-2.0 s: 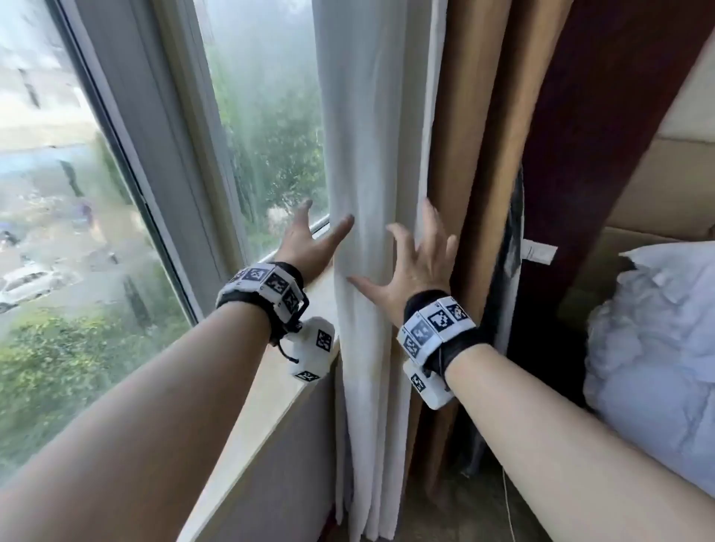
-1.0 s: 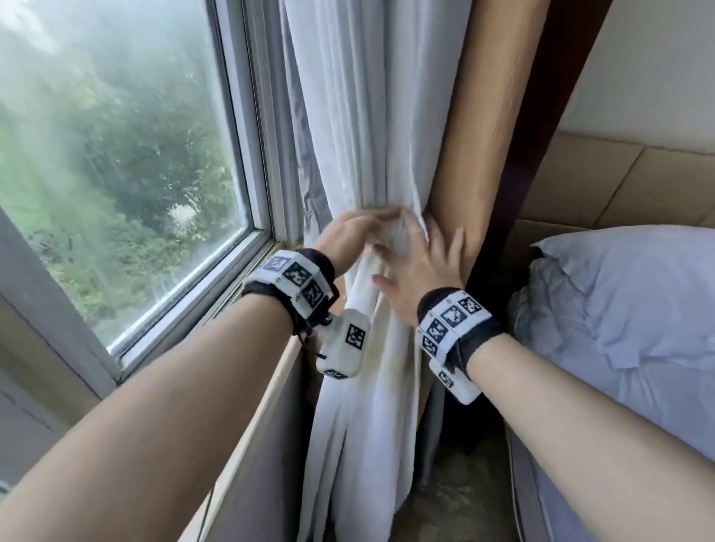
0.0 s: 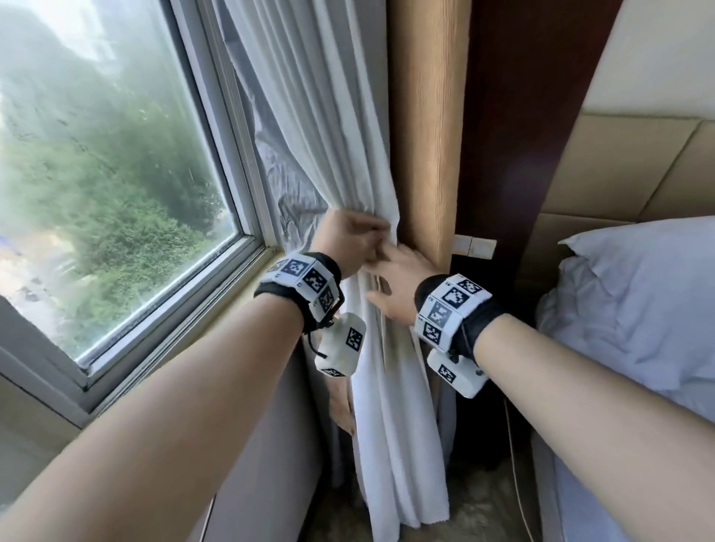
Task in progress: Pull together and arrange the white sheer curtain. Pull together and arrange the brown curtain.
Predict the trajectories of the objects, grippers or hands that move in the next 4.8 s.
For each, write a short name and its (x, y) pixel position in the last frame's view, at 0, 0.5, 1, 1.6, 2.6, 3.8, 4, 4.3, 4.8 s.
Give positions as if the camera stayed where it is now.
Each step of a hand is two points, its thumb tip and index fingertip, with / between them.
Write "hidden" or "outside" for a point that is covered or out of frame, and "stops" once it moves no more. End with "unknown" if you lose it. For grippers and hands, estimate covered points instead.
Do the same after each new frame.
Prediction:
white sheer curtain: (357, 184) (315, 187) (224, 157) (242, 157) (252, 145) (220, 151) (227, 151) (241, 147) (255, 140)
brown curtain: (427, 190) (391, 179) (321, 183) (336, 171) (343, 165) (312, 175) (311, 176) (324, 175) (345, 163)
left hand: (380, 231)/(390, 227) (334, 247)/(353, 242) (259, 213)/(278, 204) (293, 213)/(305, 203) (333, 216)/(322, 205) (296, 215)/(286, 207) (283, 216)/(277, 211) (286, 204)/(302, 194) (298, 197)/(317, 182)
right hand: (367, 288)/(356, 261) (336, 246)/(345, 221) (294, 246)/(284, 247) (327, 224)/(320, 223) (309, 252)/(307, 240) (292, 257)/(290, 250) (293, 265)/(285, 257) (371, 214)/(357, 198) (367, 208)/(356, 200)

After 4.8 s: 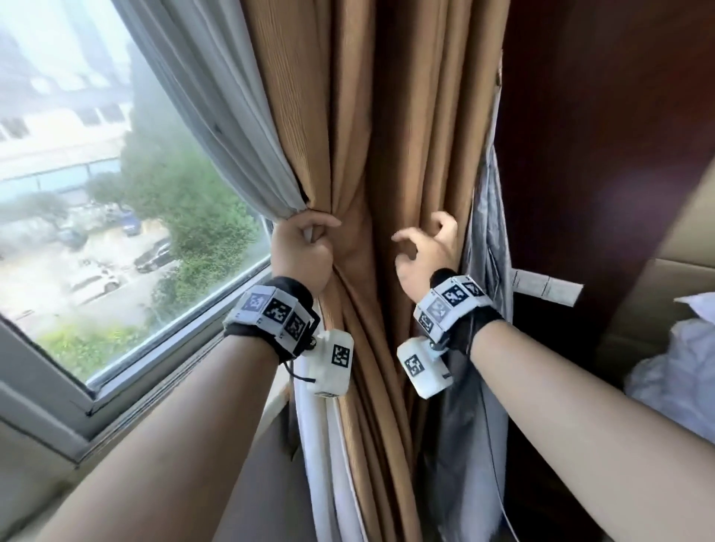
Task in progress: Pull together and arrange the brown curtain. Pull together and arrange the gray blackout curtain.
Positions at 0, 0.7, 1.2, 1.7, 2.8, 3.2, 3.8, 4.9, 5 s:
white sheer curtain: (264, 177) (273, 176) (260, 185) (245, 176) (263, 169) (285, 173) (277, 166) (278, 169) (290, 168)
brown curtain: (380, 201) (386, 198) (364, 204) (356, 204) (372, 206) (383, 201) (361, 189) (346, 186) (342, 167)
gray blackout curtain: (489, 240) (489, 240) (489, 240) (489, 240) (489, 240) (489, 240) (448, 192) (433, 200) (403, 204)
left hand: (318, 240)/(340, 225) (322, 243)/(346, 227) (319, 251)/(328, 250) (300, 239)/(313, 235) (320, 223)/(335, 217) (351, 223)/(351, 212) (329, 222)/(346, 214) (329, 220)/(346, 211) (355, 215)/(362, 209)
right hand: (405, 255)/(393, 243) (373, 272)/(375, 255) (327, 294)/(314, 279) (387, 252)/(393, 267) (412, 236)/(401, 236) (354, 261)/(337, 254) (395, 233)/(410, 250) (388, 241)/(390, 238) (348, 254)/(346, 242)

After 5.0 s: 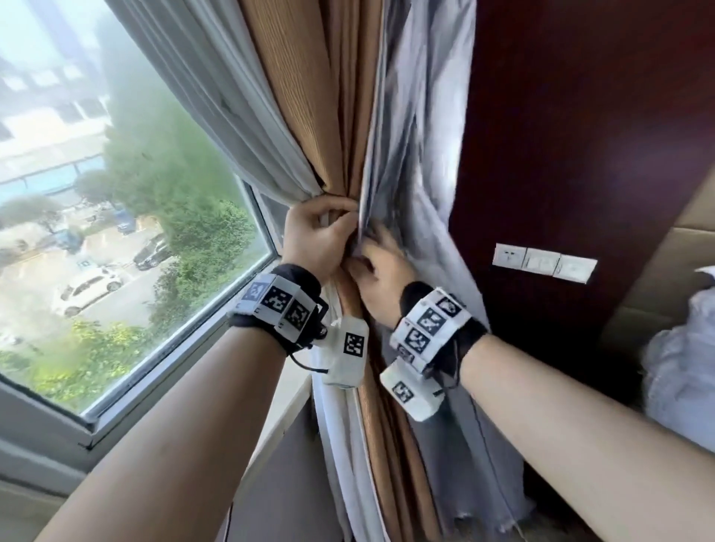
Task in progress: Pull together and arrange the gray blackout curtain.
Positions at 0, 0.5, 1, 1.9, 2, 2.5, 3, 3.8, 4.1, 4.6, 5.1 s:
white sheer curtain: (277, 168) (268, 172) (246, 178) (259, 166) (262, 160) (249, 172) (253, 172) (260, 169) (254, 170) (275, 161) (260, 170)
brown curtain: (337, 162) (323, 163) (302, 163) (308, 153) (313, 149) (297, 153) (302, 155) (308, 153) (301, 153) (322, 140) (304, 155)
gray blackout curtain: (411, 201) (404, 215) (372, 224) (384, 199) (383, 200) (359, 186) (363, 210) (352, 203) (350, 209) (360, 186) (344, 195)
left hand: (355, 216)/(364, 209) (333, 240)/(340, 235) (326, 236)/(330, 210) (321, 213)/(338, 199) (324, 210)/(341, 193) (335, 232)/(317, 231) (318, 223)/(334, 215) (328, 224)/(332, 221) (321, 223)/(327, 219) (348, 215)/(348, 211) (335, 225)/(328, 219)
right hand: (351, 258)/(347, 243) (411, 215)/(449, 190) (330, 308)/(320, 241) (398, 186)/(407, 198) (391, 195)/(404, 207) (332, 205)/(314, 216) (394, 209)/(404, 203) (371, 228)/(367, 206) (374, 200)/(373, 209) (356, 223)/(358, 231) (348, 238)/(339, 211)

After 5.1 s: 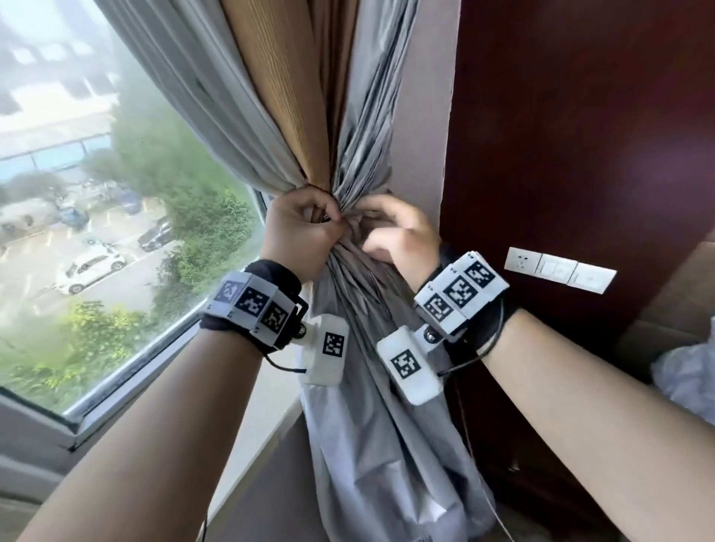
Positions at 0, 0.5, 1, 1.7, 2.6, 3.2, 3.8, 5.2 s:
white sheer curtain: (264, 161) (243, 148) (271, 161) (285, 151) (356, 123) (375, 104) (407, 154) (410, 151)
brown curtain: (315, 145) (292, 134) (320, 142) (334, 135) (420, 102) (443, 99) (466, 105) (472, 96)
gray blackout curtain: (360, 196) (365, 209) (371, 198) (382, 194) (464, 389) (425, 404) (340, 181) (322, 177)
left hand: (345, 226)/(338, 220) (324, 210)/(322, 203) (360, 233)/(349, 219) (350, 217)/(360, 211) (389, 155)/(413, 159) (408, 147)/(418, 161) (330, 190)/(336, 198) (324, 214)/(297, 208)
right hand: (359, 242)/(351, 211) (399, 193)/(398, 205) (367, 241)/(354, 240) (350, 249)/(374, 215) (395, 225)/(396, 205) (358, 219)/(366, 194) (388, 197)/(388, 189) (404, 204)/(399, 188)

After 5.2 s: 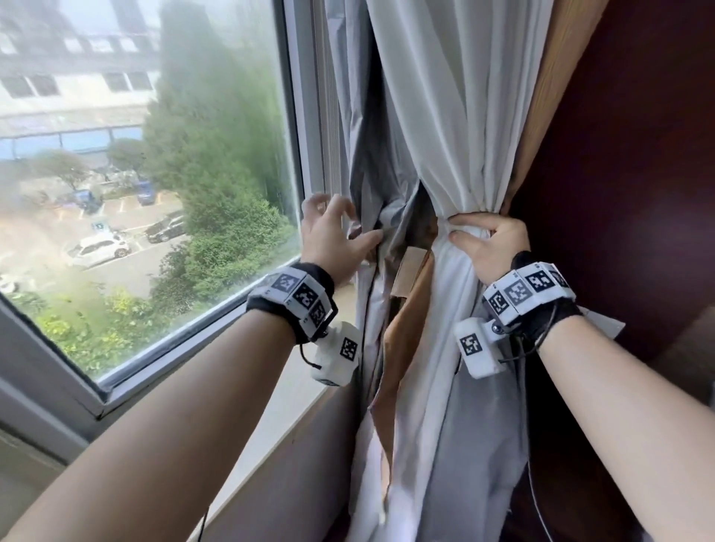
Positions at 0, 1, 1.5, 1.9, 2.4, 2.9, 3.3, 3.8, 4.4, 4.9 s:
white sheer curtain: (465, 184) (496, 171) (489, 180) (463, 186) (462, 179) (448, 164) (430, 162) (429, 175) (409, 166) (403, 159)
brown curtain: (530, 145) (533, 151) (531, 166) (516, 168) (512, 163) (493, 156) (481, 169) (478, 176) (455, 167) (450, 164)
gray blackout curtain: (380, 196) (452, 190) (437, 189) (412, 189) (434, 192) (509, 184) (500, 215) (489, 211) (476, 204) (467, 207)
left hand: (377, 229)/(355, 220) (461, 238)/(470, 246) (433, 245)/(449, 244) (440, 229)/(446, 217) (446, 242)/(474, 237) (482, 221)/(493, 195) (492, 255)/(471, 200) (465, 252)/(478, 241) (461, 242)/(450, 228) (439, 231)/(440, 229)
right hand: (450, 230)/(449, 215) (479, 226)/(466, 216) (446, 235)/(470, 236) (448, 234)/(466, 240) (455, 245)/(461, 230) (440, 243)/(438, 233) (485, 234)/(484, 235) (459, 236)/(456, 223) (462, 211)/(449, 211) (458, 200)/(454, 224)

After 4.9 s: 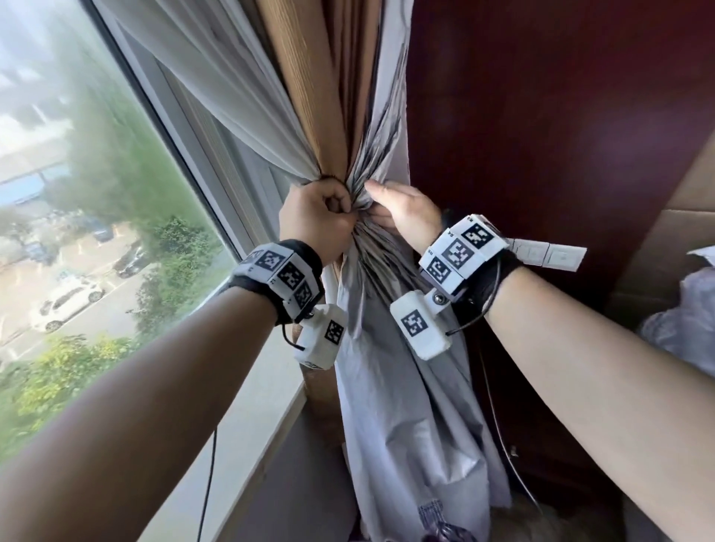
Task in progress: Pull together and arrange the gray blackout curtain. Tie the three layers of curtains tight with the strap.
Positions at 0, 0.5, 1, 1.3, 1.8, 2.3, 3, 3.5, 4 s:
white sheer curtain: (281, 148) (284, 155) (291, 167) (269, 173) (279, 162) (277, 157) (269, 163) (264, 163) (254, 163)
brown curtain: (337, 140) (340, 147) (340, 156) (322, 162) (335, 149) (332, 143) (324, 151) (321, 152) (311, 146)
gray blackout curtain: (369, 184) (377, 210) (376, 222) (368, 229) (379, 220) (375, 215) (363, 230) (359, 231) (352, 224)
brown fabric tieback strap: (322, 397) (322, 397) (344, 433) (409, 419) (491, 456) (427, 430) (295, 509) (292, 498) (337, 396)
left hand: (351, 216)/(347, 217) (359, 222)/(354, 228) (353, 228)/(361, 232) (342, 237)/(346, 239) (351, 231)/(361, 236) (347, 236)/(354, 243) (338, 240)/(343, 248) (334, 243)/(336, 252) (327, 246)/(331, 253)
right hand: (353, 181)/(359, 208) (349, 302)/(348, 301) (323, 309)/(339, 305) (360, 330)/(383, 341) (370, 341)/(388, 305) (405, 353)/(378, 314) (346, 339)/(335, 346) (316, 331)/(312, 342) (430, 289)/(444, 290)

